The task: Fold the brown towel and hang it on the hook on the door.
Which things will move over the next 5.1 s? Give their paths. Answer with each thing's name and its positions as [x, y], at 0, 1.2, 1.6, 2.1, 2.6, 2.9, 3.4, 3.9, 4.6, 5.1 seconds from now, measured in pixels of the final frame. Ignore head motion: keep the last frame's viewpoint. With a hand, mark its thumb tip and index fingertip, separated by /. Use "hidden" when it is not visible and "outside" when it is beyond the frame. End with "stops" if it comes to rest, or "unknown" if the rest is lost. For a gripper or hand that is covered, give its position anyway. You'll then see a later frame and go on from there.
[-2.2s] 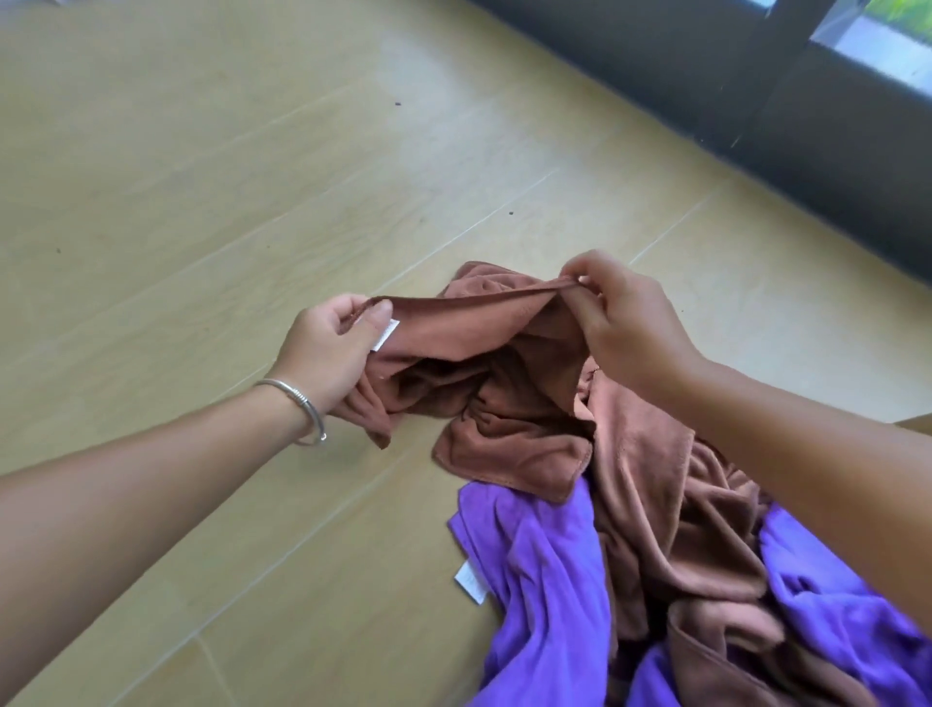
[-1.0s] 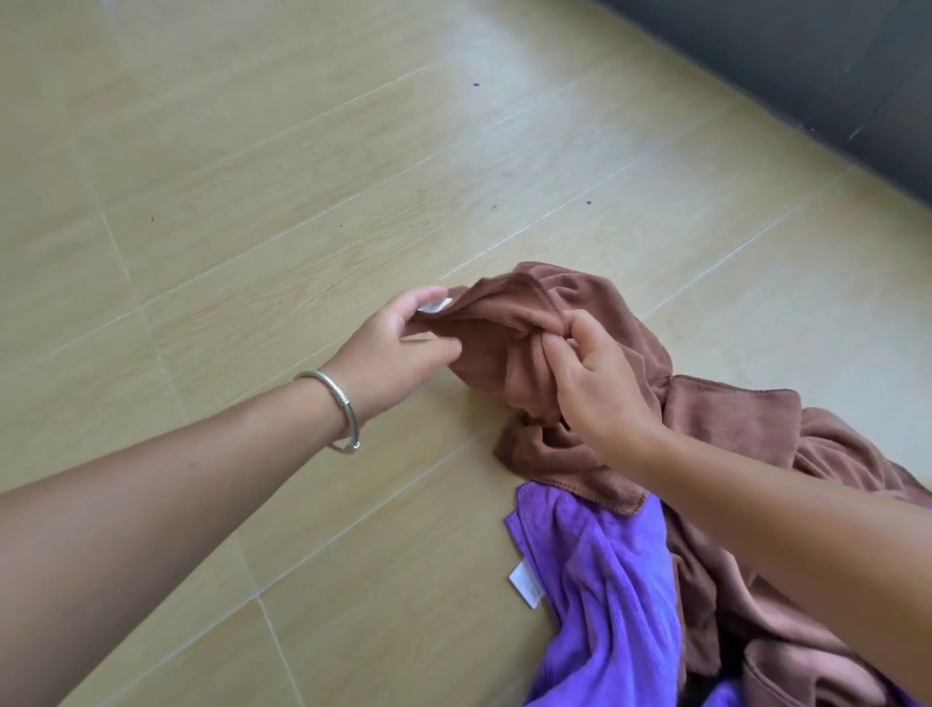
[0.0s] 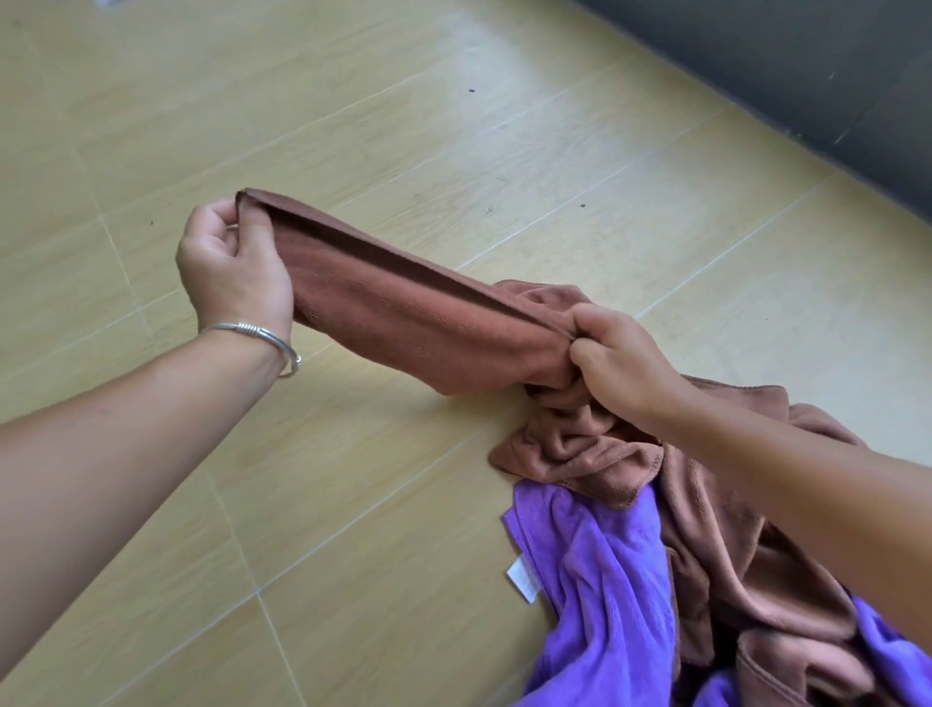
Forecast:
brown towel: [466, 338] [427, 346] [97, 231] hidden hidden hidden hidden hidden [215, 658] [215, 522]
left hand: [242, 192]/[254, 208] [176, 212]/[188, 221] outside unknown
right hand: [580, 353]/[552, 350] [547, 385]/[571, 389] [546, 102]/[528, 94] unknown

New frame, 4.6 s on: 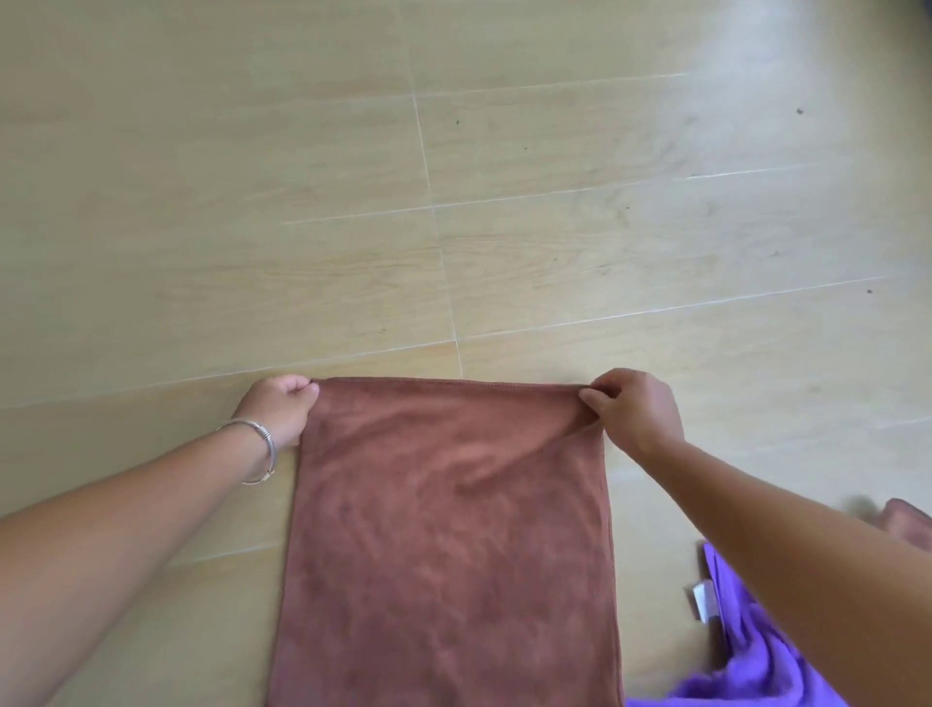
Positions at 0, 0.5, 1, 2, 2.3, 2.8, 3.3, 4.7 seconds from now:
brown towel: [451, 539] [463, 430] [461, 423] [460, 412] [467, 354] hidden hidden hidden
left hand: [316, 387]/[321, 393] [344, 287]/[326, 268] [371, 598]/[408, 516] [318, 548]/[326, 557] [117, 458]/[240, 439] unknown
right hand: [586, 391]/[585, 397] [598, 315]/[598, 282] [559, 571]/[530, 512] [593, 523]/[584, 525] [734, 398]/[715, 388] unknown

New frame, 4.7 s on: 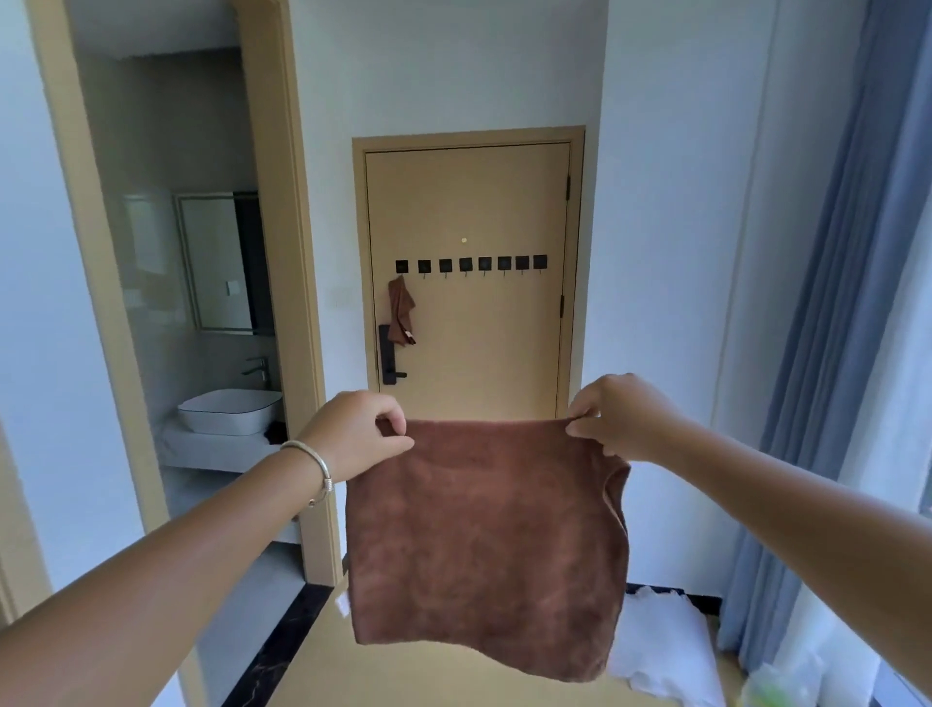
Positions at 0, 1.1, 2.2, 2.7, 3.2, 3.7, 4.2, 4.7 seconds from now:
brown towel: [488, 539] [435, 387] [430, 344] [415, 335] [410, 314] [422, 305] stops
left hand: [411, 440]/[402, 439] [422, 354]/[412, 355] [414, 316]/[419, 319] [404, 313]/[402, 318] [404, 291]/[402, 295] [415, 274]/[408, 278] [418, 271]/[412, 276] [422, 280]/[419, 284]
right hand: [572, 422]/[567, 429] [470, 352]/[478, 355] [450, 319]/[446, 323] [422, 313]/[428, 317] [422, 290]/[424, 292] [430, 274]/[432, 275] [429, 271]/[432, 272] [426, 280]/[428, 281]

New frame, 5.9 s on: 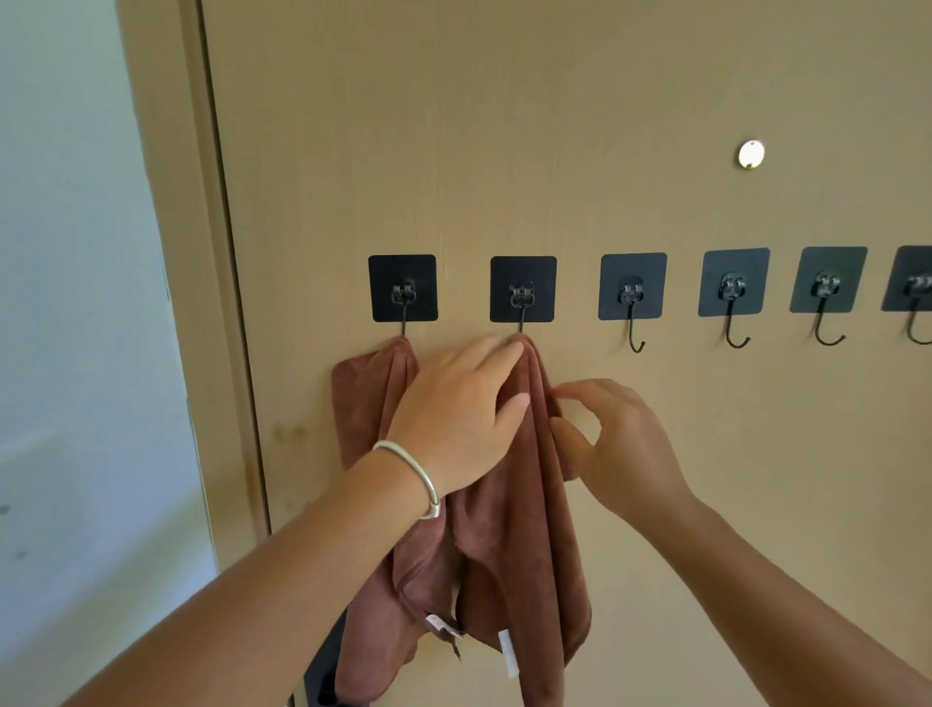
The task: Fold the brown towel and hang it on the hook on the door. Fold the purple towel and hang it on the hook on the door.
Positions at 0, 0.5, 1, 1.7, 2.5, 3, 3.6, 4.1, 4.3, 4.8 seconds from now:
brown towel: [521, 510] [523, 434] hidden hidden hidden hidden hidden hidden hidden hidden
left hand: [523, 388]/[517, 333] [609, 501]/[584, 415] outside unknown
right hand: [557, 420]/[548, 394] [675, 535]/[689, 468] unknown

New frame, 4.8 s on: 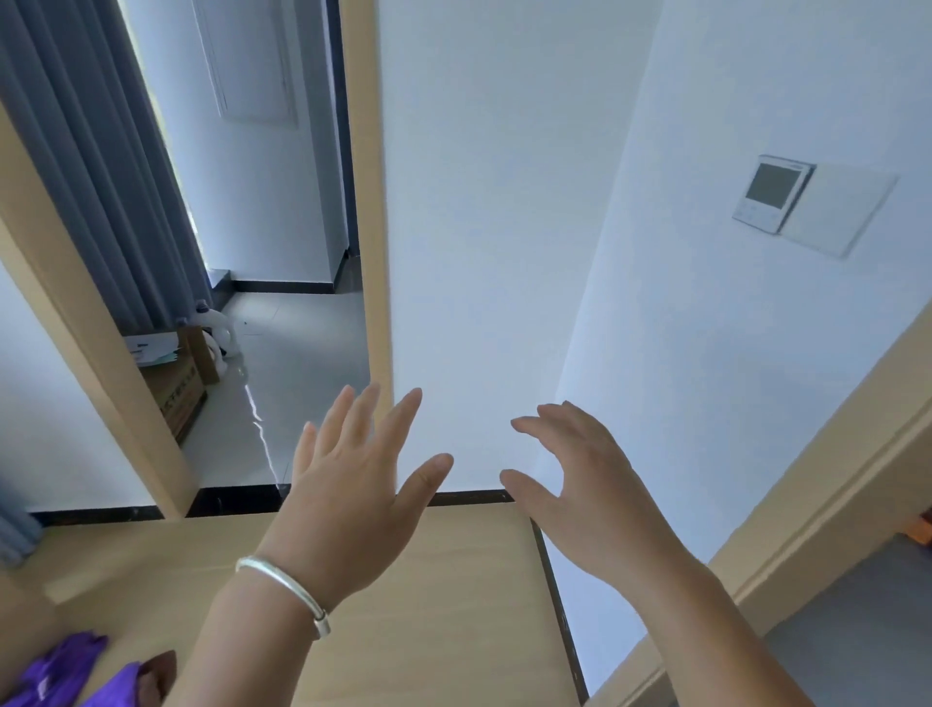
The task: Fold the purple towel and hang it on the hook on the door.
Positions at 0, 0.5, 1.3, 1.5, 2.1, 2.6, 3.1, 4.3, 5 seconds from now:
left hand: [441, 449]/[413, 373] [471, 303]/[440, 267] [232, 283]/[187, 271] [146, 301]/[93, 294] outside outside outside outside outside
right hand: [507, 470]/[510, 415] [504, 310]/[499, 284] [267, 281]/[255, 263] [189, 295]/[172, 280] outside outside outside outside outside

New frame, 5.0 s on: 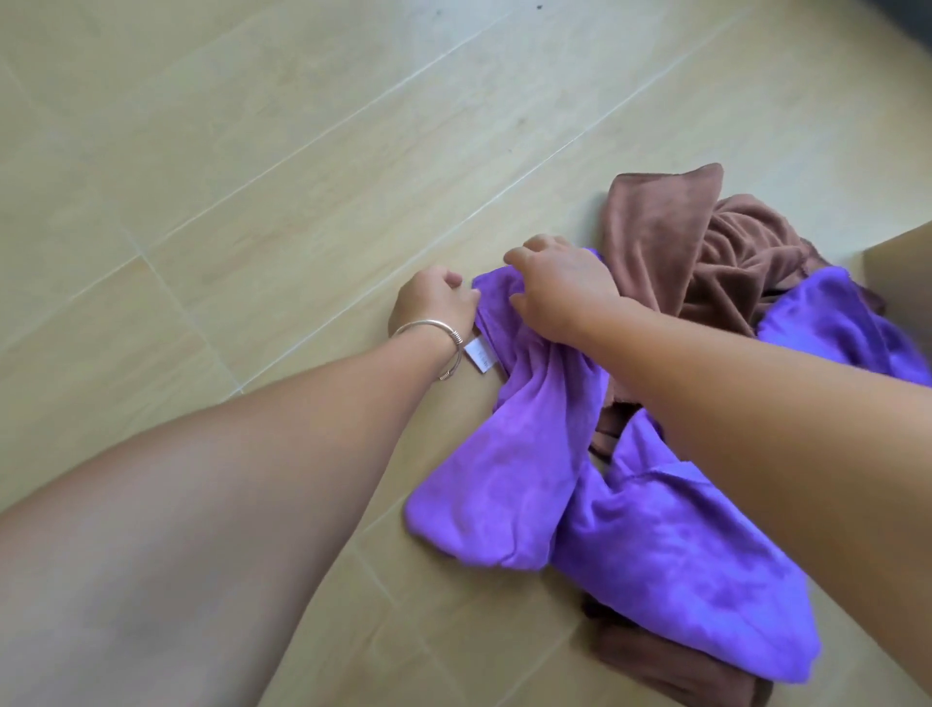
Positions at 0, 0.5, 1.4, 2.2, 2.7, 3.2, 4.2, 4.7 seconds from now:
purple towel: [517, 430] [518, 421] [360, 223] hidden hidden hidden outside [176, 578]
left hand: [472, 288]/[461, 280] [502, 275]/[496, 273] outside unknown
right hand: [522, 286]/[515, 262] [532, 267]/[536, 257] [552, 191]/[568, 174] unknown

